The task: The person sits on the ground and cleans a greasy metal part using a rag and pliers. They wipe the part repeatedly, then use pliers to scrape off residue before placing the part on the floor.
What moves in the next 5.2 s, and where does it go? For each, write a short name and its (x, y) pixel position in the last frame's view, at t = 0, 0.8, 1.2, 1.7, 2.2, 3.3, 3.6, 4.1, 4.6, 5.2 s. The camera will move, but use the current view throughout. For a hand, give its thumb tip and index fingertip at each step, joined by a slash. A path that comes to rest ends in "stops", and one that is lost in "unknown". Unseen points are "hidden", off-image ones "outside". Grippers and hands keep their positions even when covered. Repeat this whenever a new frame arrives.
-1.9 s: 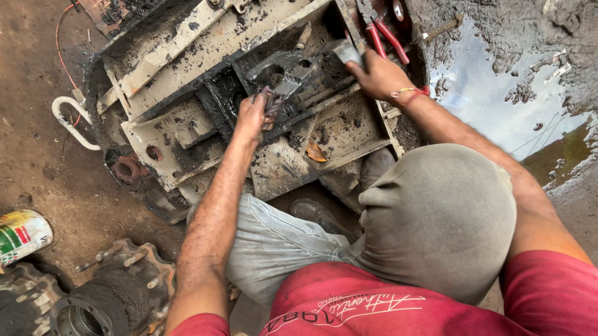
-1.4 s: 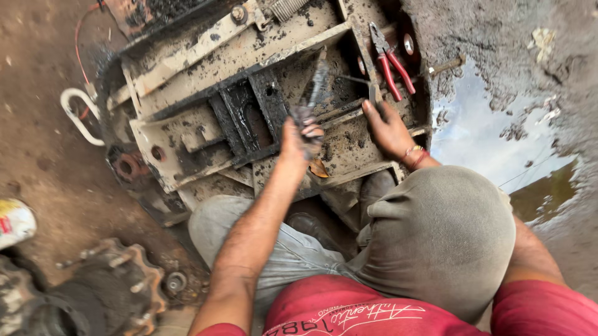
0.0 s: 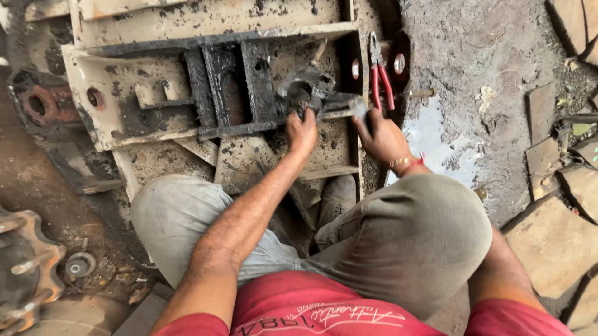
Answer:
greasy U-shaped metal jaw plate: (306, 86) (308, 76) (315, 84) (309, 79) (298, 78) (308, 85) (306, 76) (304, 73) stops
bent flat metal scraper strip: (355, 105) (352, 97) (377, 90) (375, 89) (362, 84) (353, 92) (346, 89) (351, 90) (341, 90) (344, 92)
dark greasy rag: (303, 108) (301, 103) (298, 113) (292, 111) (284, 109) (290, 93) (294, 91) (296, 90) (298, 88) (298, 83)
left hand: (308, 114)/(310, 119) (303, 106)/(306, 113) (290, 99)/(301, 111) (285, 103)/(294, 113) (283, 105)/(285, 112) (281, 80)/(293, 97) (285, 77)/(298, 95) (290, 74)/(297, 91) stops
right hand: (355, 118)/(371, 120) (355, 110)/(362, 106) (380, 99)/(375, 108) (377, 96)/(372, 117) (366, 88)/(373, 112) (357, 111)/(372, 97) (351, 101)/(361, 81) (355, 103)/(369, 100) (343, 102)/(356, 84) (346, 105)/(359, 93)

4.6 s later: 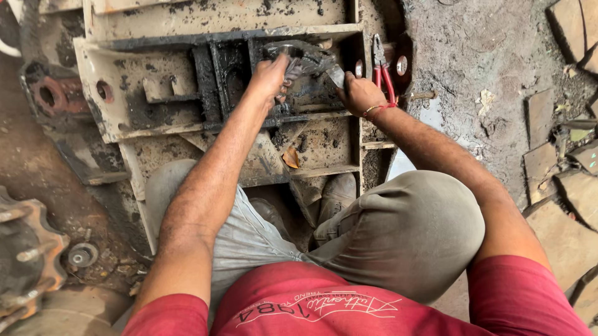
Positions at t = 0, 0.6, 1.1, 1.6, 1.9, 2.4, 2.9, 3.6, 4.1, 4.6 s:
greasy U-shaped metal jaw plate: (301, 54) (301, 51) (303, 51) (302, 49) (304, 48) (308, 40) (307, 40) (305, 34) (297, 37) (296, 37)
bent flat metal scraper strip: (336, 77) (340, 79) (335, 72) (336, 63) (341, 66) (345, 61) (333, 67) (321, 50) (336, 51) (334, 48)
dark greasy rag: (292, 70) (293, 66) (293, 65) (291, 63) (292, 62) (289, 50) (284, 49) (278, 43) stops
left hand: (285, 56)/(294, 75) (283, 53)/(291, 73) (283, 54)/(292, 72) (282, 50)/(290, 70) (283, 47)/(292, 69) (279, 36)/(286, 56) (272, 31)/(287, 49) (265, 30)/(281, 48) (264, 33)/(276, 54) (265, 32)/(278, 52)
right hand: (339, 89)/(351, 71) (341, 91)/(354, 81) (338, 82)/(348, 62) (341, 78)/(353, 65) (344, 71)/(356, 73) (347, 75)/(360, 67) (339, 80)/(349, 58) (336, 69)/(328, 54) (341, 65)/(352, 47) (348, 62)/(349, 40)

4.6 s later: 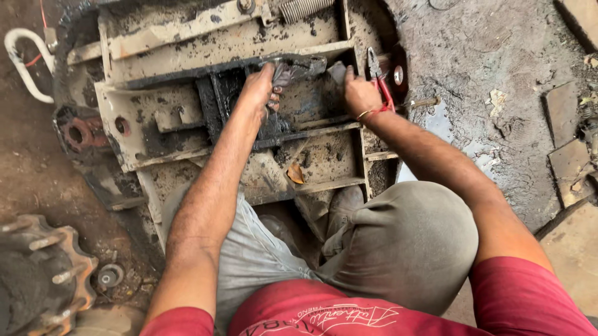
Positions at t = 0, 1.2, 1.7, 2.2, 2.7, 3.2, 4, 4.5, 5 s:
greasy U-shaped metal jaw plate: (299, 67) (282, 74) (281, 71) (288, 70) (289, 75) (314, 64) (334, 68) (335, 69) (327, 67)
bent flat metal scraper strip: (337, 73) (330, 81) (333, 84) (325, 84) (322, 88) (307, 96) (322, 90) (305, 97) (331, 89)
right hand: (351, 85)/(352, 64) (355, 89)/(343, 80) (350, 101)/(339, 94) (349, 99)/(332, 92) (340, 115)/(326, 104) (330, 117)/(316, 110) (340, 112)/(336, 105) (320, 118)/(316, 112) (343, 112)/(337, 102)

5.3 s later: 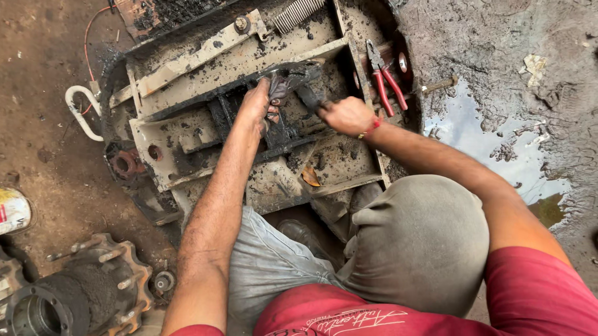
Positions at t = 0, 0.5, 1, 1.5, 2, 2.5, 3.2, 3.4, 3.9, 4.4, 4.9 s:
greasy U-shaped metal jaw plate: (295, 73) (286, 78) (274, 85) (272, 87) (270, 82) (299, 96) (283, 83) stops
bent flat metal scraper strip: (309, 98) (320, 90) (328, 93) (335, 76) (328, 92) (345, 59) (310, 18) (293, 10) outside outside outside
dark greasy rag: (278, 89) (275, 93) (278, 94) (281, 98) (290, 100) (326, 125) (174, 76) (186, 81) (194, 81) stops
left hand: (265, 78)/(280, 94) (263, 84)/(278, 96) (264, 86)/(282, 98) (268, 91)/(285, 105) (284, 93)/(294, 108) (323, 123)/(319, 129) (176, 79)/(168, 78) (186, 81)/(170, 77) (189, 82)/(183, 77) (194, 82)/(188, 75) (193, 82)/(188, 77)
right hand: (334, 114)/(325, 107) (344, 108)/(333, 100) (352, 110)/(340, 106) (353, 98)/(345, 90) (366, 111)/(349, 97) (382, 50)/(375, 48) (327, 33)/(313, 13) (300, 35)/(286, 17) outside outside outside

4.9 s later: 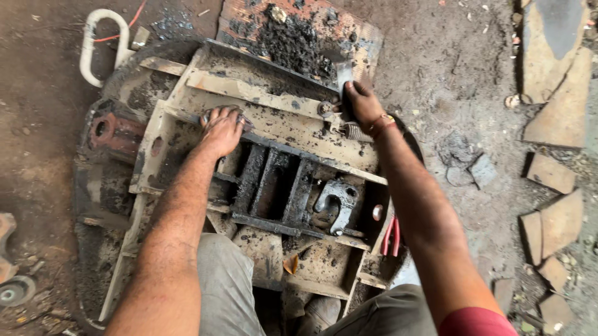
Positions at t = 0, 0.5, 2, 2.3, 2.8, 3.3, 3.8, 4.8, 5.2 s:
bent flat metal scraper strip: (345, 77) (323, 96) (354, 89) (354, 89) (348, 93) (338, 87) (332, 71) (308, 68) (343, 110)
dark greasy rag: (243, 122) (243, 124) (245, 124) (245, 126) (243, 127) (242, 127) (241, 126) (236, 122) (235, 134)
left hand: (242, 121)/(236, 112) (241, 121)/(237, 112) (243, 124)/(237, 117) (242, 126)/(235, 117) (241, 127)/(234, 119) (241, 126)/(233, 117) (240, 124)/(231, 118) (235, 125)/(228, 116) (235, 137)/(227, 124)
right hand: (350, 86)/(344, 85) (324, 100)/(319, 104) (362, 90)/(363, 102) (359, 91)/(360, 102) (352, 94)/(355, 104) (345, 91)/(344, 99) (336, 78)/(335, 92) (319, 101)/(320, 93) (340, 115)/(341, 112)

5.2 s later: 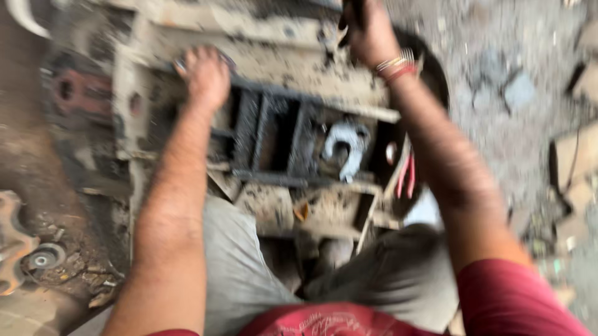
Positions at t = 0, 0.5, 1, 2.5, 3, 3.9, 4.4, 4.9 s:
bent flat metal scraper strip: (353, 13) (452, 147) (416, 166) (442, 184) (422, 185) (445, 225) (442, 231) (424, 195)
dark greasy rag: (225, 63) (226, 57) (330, 103) (348, 174) (356, 167) (348, 162) (365, 158) (396, 191)
left hand: (225, 66)/(213, 51) (226, 47)/(221, 40) (336, 99)/(331, 104) (356, 174)/(338, 167) (367, 159)/(348, 154) (355, 154)/(337, 137) (371, 138)/(366, 146) (399, 175)/(393, 173)
right hand: (350, 21)/(351, 17) (439, 171)/(448, 162) (414, 185)/(430, 167) (444, 209)/(437, 203) (426, 212)/(419, 210) (436, 251)/(446, 243) (441, 259)/(446, 249) (422, 203)/(422, 192)

